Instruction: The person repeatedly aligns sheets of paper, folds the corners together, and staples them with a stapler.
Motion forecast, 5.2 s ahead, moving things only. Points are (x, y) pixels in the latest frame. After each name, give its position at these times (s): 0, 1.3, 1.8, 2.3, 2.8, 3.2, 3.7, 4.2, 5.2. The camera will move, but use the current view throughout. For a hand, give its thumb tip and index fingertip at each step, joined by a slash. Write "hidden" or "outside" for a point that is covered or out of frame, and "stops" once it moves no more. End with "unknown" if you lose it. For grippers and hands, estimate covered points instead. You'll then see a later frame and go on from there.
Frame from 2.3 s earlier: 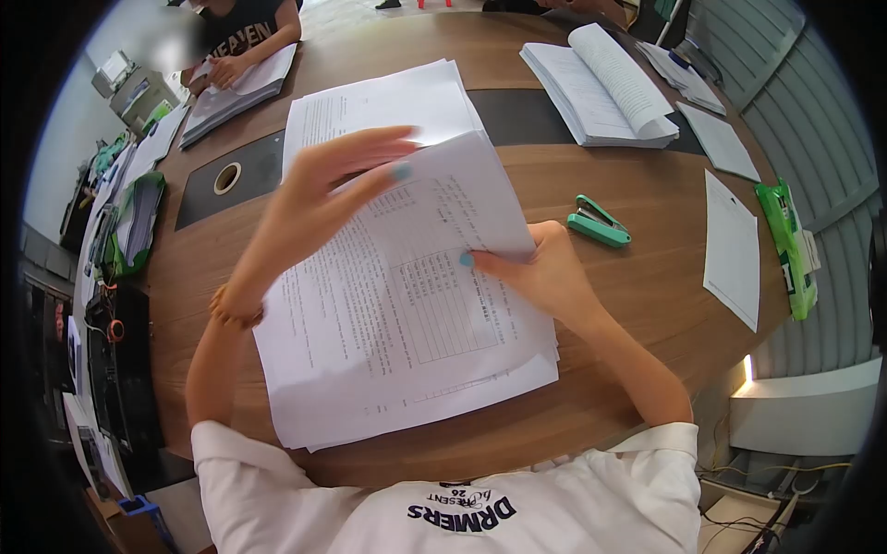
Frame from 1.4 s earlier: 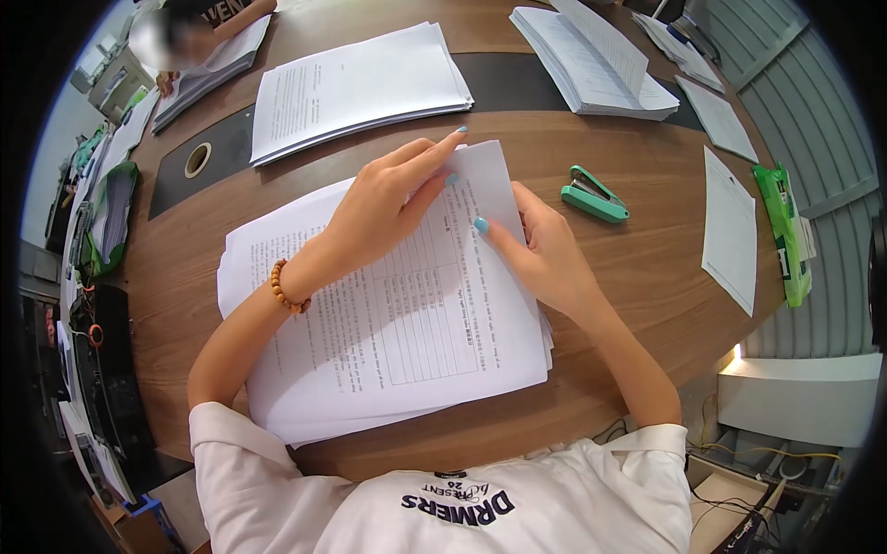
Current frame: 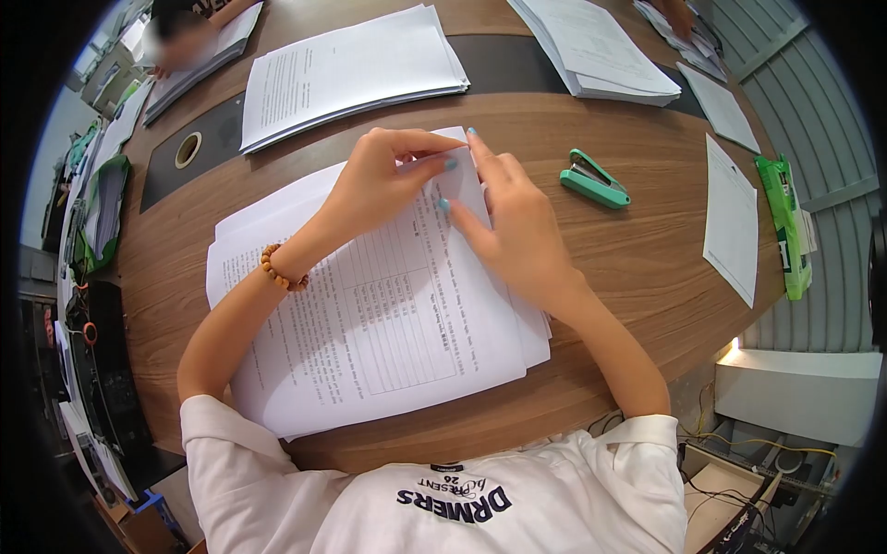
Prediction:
set of printed sheets: (385, 294) (375, 180) (339, 140) (318, 99) (358, 98) (352, 96) (343, 170) (392, 286) (401, 300)
left hand: (440, 164)/(460, 145) (169, 212)/(193, 145) (230, 214)/(230, 200) (176, 244)/(171, 197) (204, 227)/(192, 186) (199, 219)/(190, 181) (168, 275)/(160, 227) (411, 141)/(420, 102) (452, 160)/(456, 142)
right hand: (457, 209)/(479, 149) (597, 92)/(595, 80) (512, 136)/(526, 73) (525, 131)/(525, 111) (489, 151)/(492, 127) (478, 155)/(480, 130) (491, 190)/(487, 166) (491, 280)/(489, 264) (487, 188)/(492, 139)

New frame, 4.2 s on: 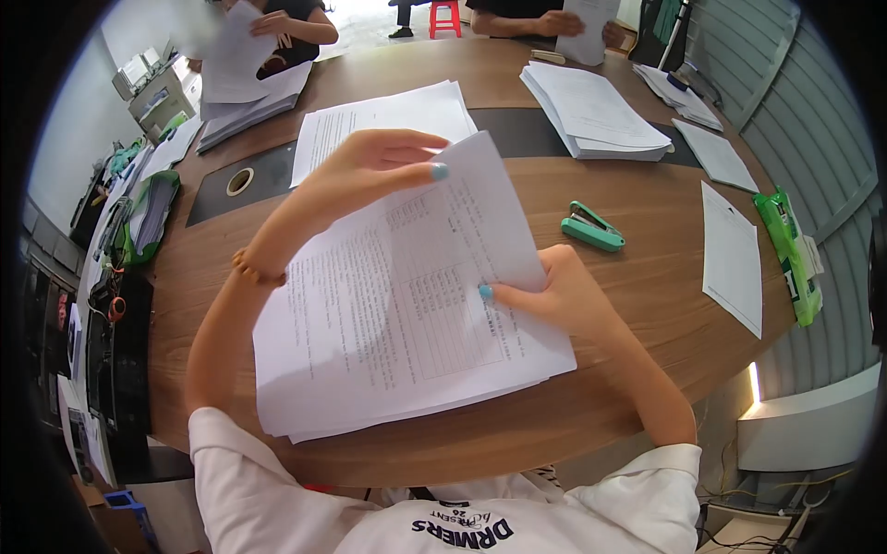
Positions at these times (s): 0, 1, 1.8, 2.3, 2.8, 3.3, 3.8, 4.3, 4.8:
green stapler: (593, 229) (593, 229) (593, 229) (593, 229) (593, 229) (586, 227) (538, 218) (503, 217) (505, 217)
set of printed sheets: (413, 294) (421, 320) (418, 325) (421, 329) (420, 329) (411, 323) (403, 326) (396, 329) (395, 329)
left hand: (435, 176)/(443, 152) (468, 204)/(472, 192) (466, 204)/(483, 191) (470, 214)/(490, 188) (466, 209)/(475, 200) (460, 215)/(467, 209) (463, 217)/(468, 212) stops
right hand: (496, 293)/(496, 285) (495, 226)/(500, 188) (497, 217)/(500, 189) (501, 224)/(504, 192) (496, 218)/(502, 192) (571, 236)/(585, 212) (547, 243)/(541, 198) (520, 240)/(511, 207) (511, 239)/(512, 212)

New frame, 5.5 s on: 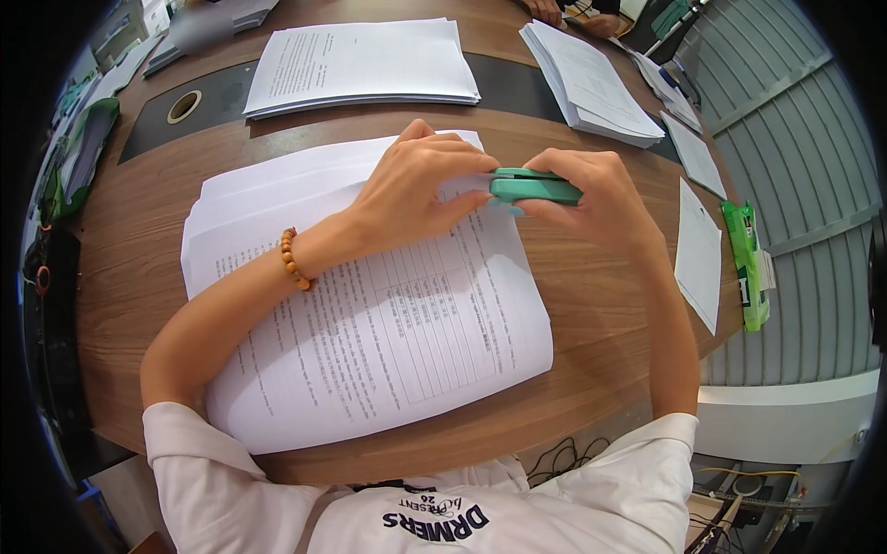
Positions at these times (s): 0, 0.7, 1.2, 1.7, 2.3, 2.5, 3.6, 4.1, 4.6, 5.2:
green stapler: (535, 187) (587, 204) stops
set of printed sheets: (385, 310) (378, 279) (488, 5) (364, 56) (354, 63) (366, 67) stops
set of printed sheets: hidden hidden (356, 282) (356, 282) (356, 282) (356, 282) (377, 280) (380, 284) stops
left hand: (485, 205)/(492, 174) (444, 147)/(445, 142) unknown
right hand: (523, 210)/(527, 179) (576, 212)/(594, 177) (576, 109)/(568, 70) (408, 65)/(381, 56) (416, 70)/(405, 44) (500, 123)/(502, 117) (483, 179)/(487, 165) (489, 180)/(488, 164) (500, 183)/(505, 180) (484, 177)/(490, 164)

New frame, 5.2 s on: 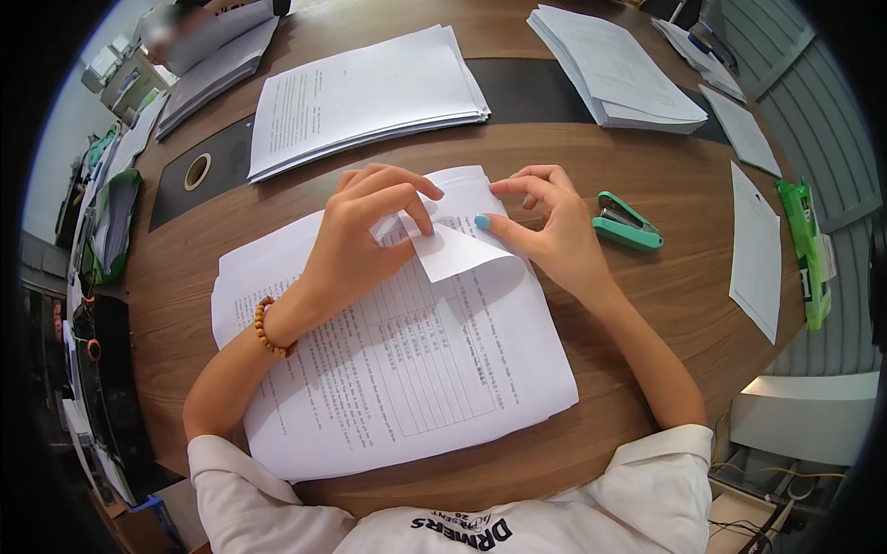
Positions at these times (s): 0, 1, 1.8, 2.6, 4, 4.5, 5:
left hand: (422, 237)/(420, 235) (429, 233)/(427, 220) (420, 238)/(417, 235) (417, 232)/(413, 243) (416, 258)/(426, 277) (419, 245)/(427, 266) (417, 260)/(424, 280)
right hand: (491, 220)/(498, 200) (496, 205)/(503, 207) (498, 185)/(483, 208) (501, 188)/(487, 205) (479, 230)/(489, 191) (488, 227)/(489, 207) (488, 222)/(493, 193)

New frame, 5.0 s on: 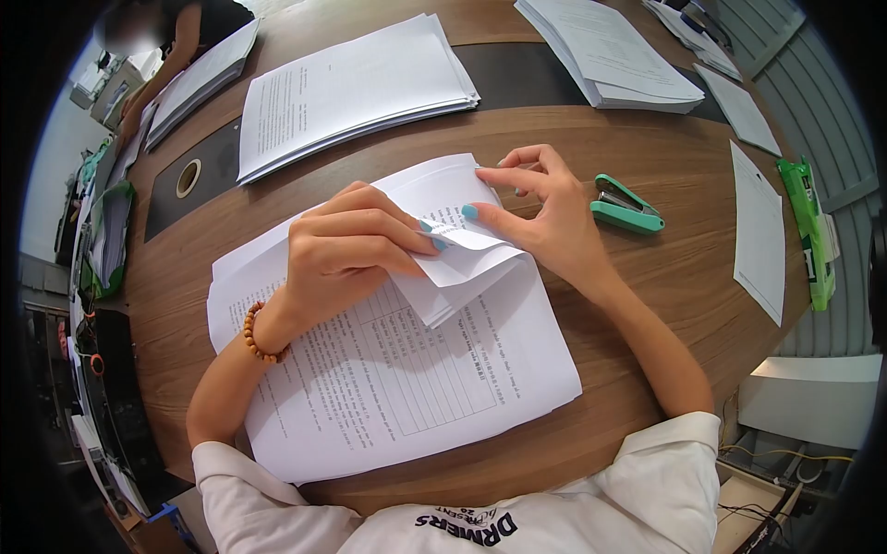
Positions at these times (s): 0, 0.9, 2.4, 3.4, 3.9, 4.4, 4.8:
set of printed sheets: (399, 339) (394, 351) (332, 146) (299, 150) (226, 71) (244, 98) (314, 168)
left hand: (408, 255)/(416, 275) (405, 247)/(418, 260) (196, 229)/(192, 201) (182, 301)/(170, 258) (108, 284)/(91, 243) (127, 288)/(111, 248) (155, 260)/(164, 233)
right hand: (481, 212)/(485, 181) (484, 230)/(468, 217) (605, 87)/(604, 70) (506, 202)/(510, 143) (529, 108)/(540, 37) (471, 107)/(482, 69) (481, 128)/(480, 95)

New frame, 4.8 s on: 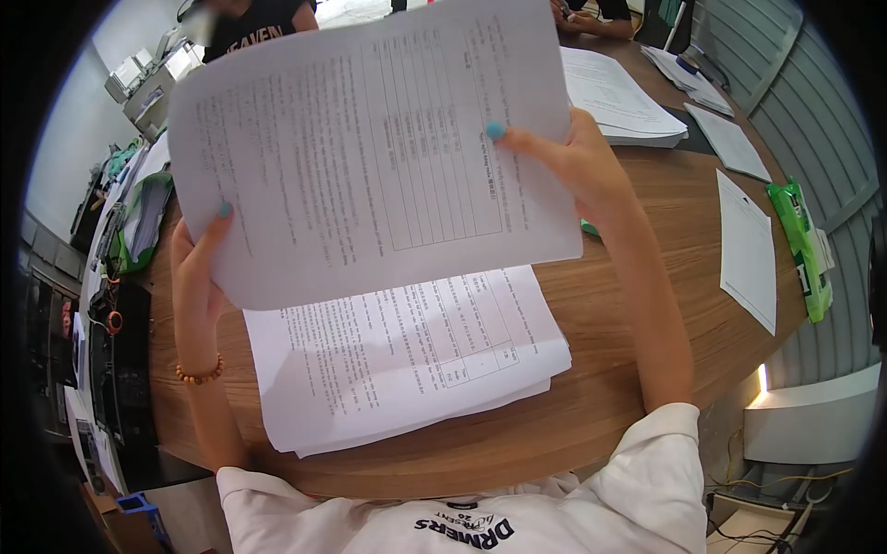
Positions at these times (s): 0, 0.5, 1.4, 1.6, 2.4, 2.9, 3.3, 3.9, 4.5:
set of printed sheets: (374, 159) (398, 215) (396, 242) (412, 303) (421, 312) (413, 299) (414, 295) (415, 288) (414, 286)
left hand: (224, 211)/(232, 197) (251, 262)/(241, 264) (230, 289)/(241, 273) (275, 342)/(283, 335) (460, 235)/(448, 202) (460, 238)/(462, 175) (461, 235)/(455, 184) (439, 237)/(434, 225) (435, 238)/(426, 230)
right hand: (490, 139)/(490, 122) (509, 165)/(508, 160) (514, 202)/(507, 185) (507, 270)/(499, 254) (519, 230)/(525, 221) (501, 206)/(505, 193) (508, 207)/(514, 198) (518, 248)/(512, 226) (505, 252)/(505, 239)

